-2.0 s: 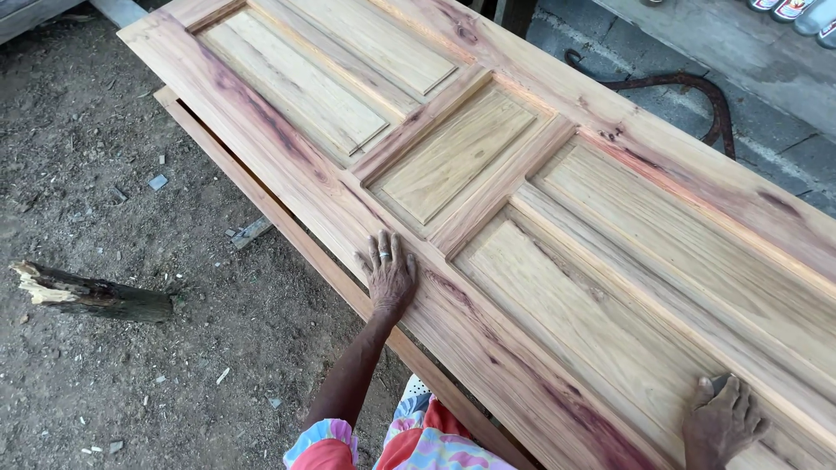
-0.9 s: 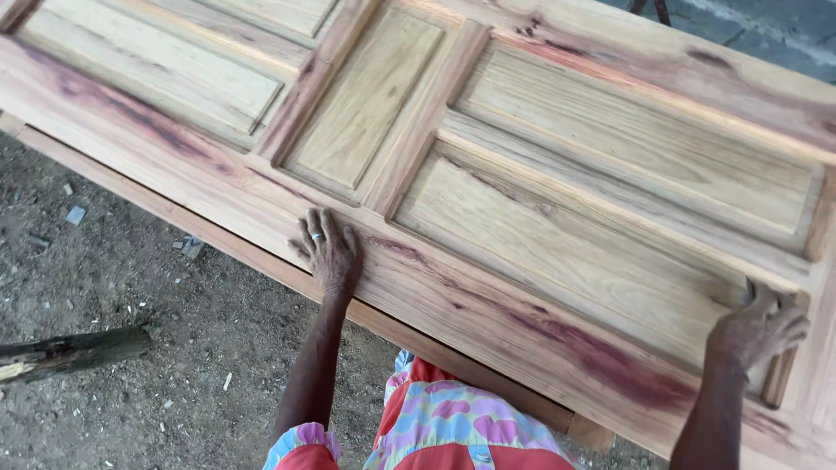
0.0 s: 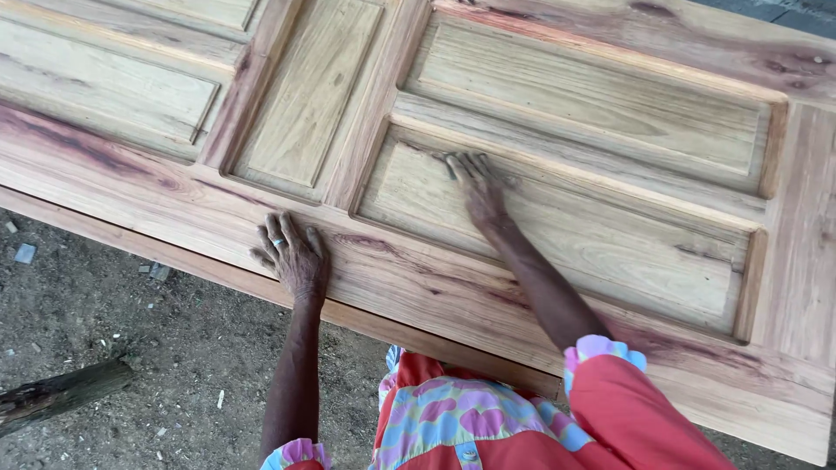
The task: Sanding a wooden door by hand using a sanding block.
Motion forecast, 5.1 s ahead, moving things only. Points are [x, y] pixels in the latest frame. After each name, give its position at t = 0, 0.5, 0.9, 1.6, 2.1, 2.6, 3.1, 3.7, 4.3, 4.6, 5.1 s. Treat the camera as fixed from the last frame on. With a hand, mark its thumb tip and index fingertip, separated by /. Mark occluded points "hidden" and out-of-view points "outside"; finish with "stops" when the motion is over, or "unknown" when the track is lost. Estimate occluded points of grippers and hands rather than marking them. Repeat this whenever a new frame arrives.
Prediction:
dark sanding block: [460, 164] [667, 230] [456, 193] [579, 278] [381, 209] [560, 268] [401, 216] [584, 276] [460, 236] [385, 212] [667, 280]
right hand: [463, 174]/[457, 158] [666, 232]/[662, 222] [443, 191]/[436, 185] [568, 274]/[577, 254] [382, 217]/[385, 190] [544, 271]/[557, 243] [399, 222]/[403, 194] [575, 281]/[591, 254] [456, 243]/[461, 215] [385, 221]/[392, 190] [650, 283]/[671, 260]

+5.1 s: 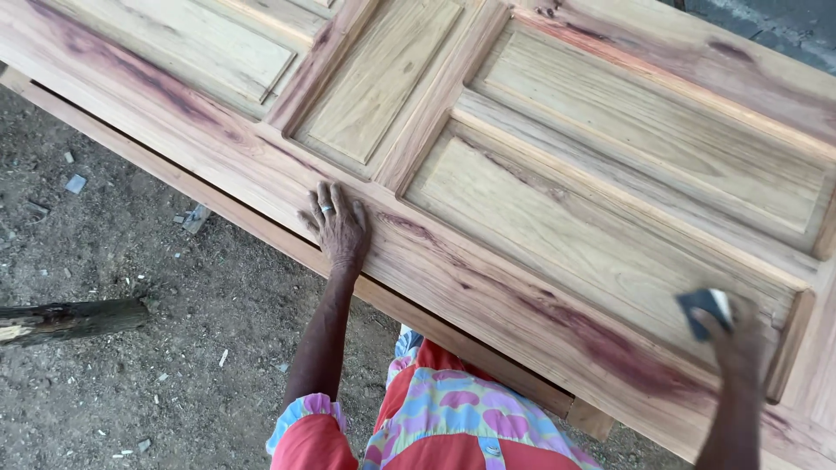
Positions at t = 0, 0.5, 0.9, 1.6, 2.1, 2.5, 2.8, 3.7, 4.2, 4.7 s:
dark sanding block: [704, 312] [585, 230] [479, 200] [637, 251] [470, 212] [723, 295] [677, 267] [623, 257] [653, 266] [422, 165]
left hand: [357, 204]/[331, 185] [357, 210]/[333, 193] [356, 210]/[332, 192] [354, 210]/[330, 193] [355, 210]/[331, 194] [354, 205]/[330, 190] [352, 205]/[328, 190] [322, 188]/[294, 163] [232, 153]/[194, 146] [199, 136]/[165, 137]
right hand: [686, 312]/[712, 293] [562, 225]/[602, 201] [466, 207]/[472, 173] [620, 230]/[672, 237] [463, 222]/[469, 185] [695, 279]/[741, 270] [665, 243]/[714, 255] [605, 253]/[629, 235] [641, 245]/[687, 254] [414, 172]/[433, 141]

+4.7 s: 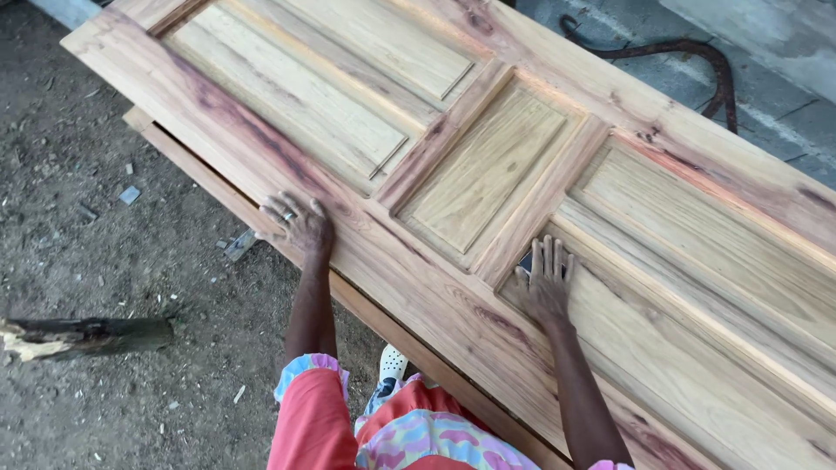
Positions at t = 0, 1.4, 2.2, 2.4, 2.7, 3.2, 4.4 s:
dark sanding block: [530, 262] [611, 284] [550, 242] [643, 289] [766, 411] [564, 233] [677, 301]
left hand: [314, 197]/[279, 192] [312, 163]/[279, 149] [312, 153]/[277, 143] [311, 150]/[278, 141] [337, 156]/[307, 151] [356, 168]/[324, 157] [356, 176]/[325, 162]
right hand: [522, 269]/[545, 240] [598, 288]/[617, 267] [531, 243]/[554, 220] [618, 289]/[641, 270] [754, 384]/[793, 402] [551, 236]/[574, 215] [653, 298]/[674, 291]

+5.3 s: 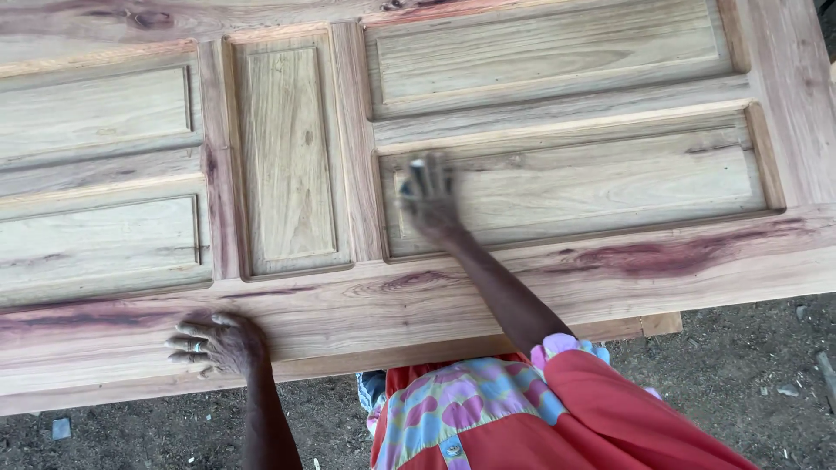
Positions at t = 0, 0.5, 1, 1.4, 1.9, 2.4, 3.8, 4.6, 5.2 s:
dark sanding block: [415, 181] [635, 182] [422, 188] [532, 175] [578, 256] [334, 318] [356, 309] [336, 299] [338, 290]
left hand: [214, 314]/[175, 328] [220, 307]/[177, 315] [225, 307]/[182, 314] [222, 312]/[175, 319] [221, 313]/[176, 318] [237, 311]/[188, 311] [155, 290]/[137, 274] [170, 285]/[147, 273] [368, 314]/[356, 275]
right hand: [406, 196]/[415, 176] [606, 176]/[628, 155] [409, 197]/[417, 172] [513, 192]/[517, 170] [565, 252]/[593, 243] [318, 332]/[330, 292] [343, 326]/[355, 281] [322, 308]/[347, 280] [464, 257]/[510, 245]

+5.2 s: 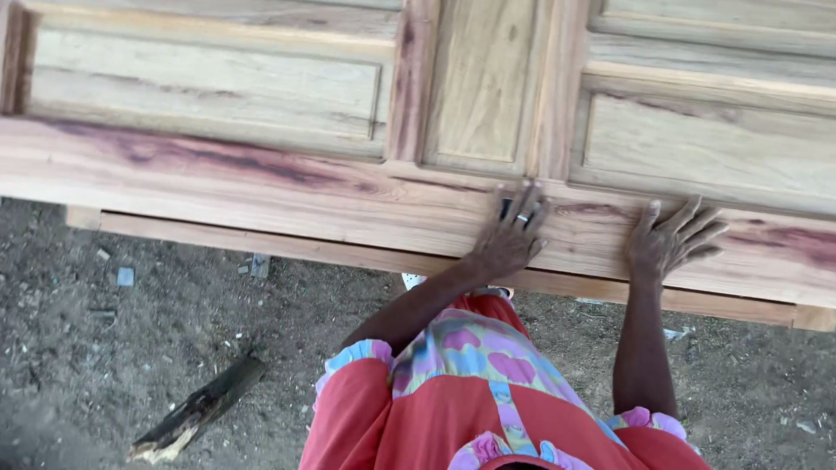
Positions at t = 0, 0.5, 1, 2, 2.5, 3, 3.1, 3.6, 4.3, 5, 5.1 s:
dark sanding block: [511, 210] [220, 184] [485, 206] [340, 206] [483, 230] [258, 212] [308, 220] [390, 150] [391, 19] [394, 204] [398, 170]
left hand: [540, 241]/[538, 198] [266, 164]/[236, 142] [519, 224]/[517, 191] [376, 198]/[356, 170] [507, 265]/[519, 229] [301, 186]/[266, 165] [351, 203]/[322, 177] [431, 161]/[417, 122] [435, 19]/outside [435, 215]/[427, 175] [438, 184]/[431, 144]
right hand: [655, 202]/[704, 200] [654, 202]/[695, 199] [655, 198]/[692, 195] [648, 192]/[676, 187] [651, 195]/[677, 189] [645, 196]/[674, 188] [645, 195]/[673, 187] [646, 198]/[676, 190] [649, 203]/[683, 195] [657, 205]/[690, 197] [658, 205]/[690, 198]

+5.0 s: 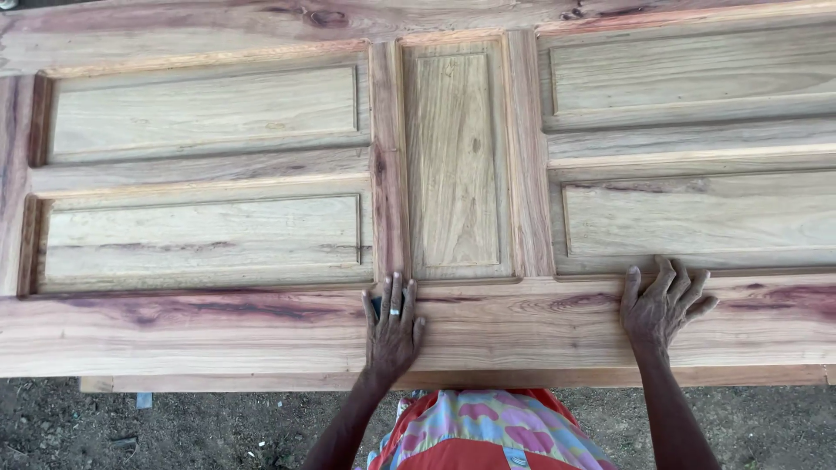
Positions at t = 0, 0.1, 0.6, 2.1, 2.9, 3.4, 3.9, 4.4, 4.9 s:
dark sanding block: [380, 308] [380, 274] [369, 133] [381, 240] [377, 311] [436, 214] [427, 89] [448, 201] [460, 176]
left hand: [422, 312]/[408, 276] [420, 281]/[408, 246] [407, 140]/[396, 105] [421, 244]/[406, 212] [420, 317]/[408, 281] [480, 226]/[464, 190] [470, 97]/[453, 65] [488, 221]/[481, 182] [495, 195]/[493, 158]
right hand: [633, 271]/[663, 258] [634, 272]/[664, 259] [631, 279]/[663, 267] [633, 281]/[666, 269] [632, 279]/[665, 269] [634, 283]/[666, 270] [630, 291]/[666, 279] stops

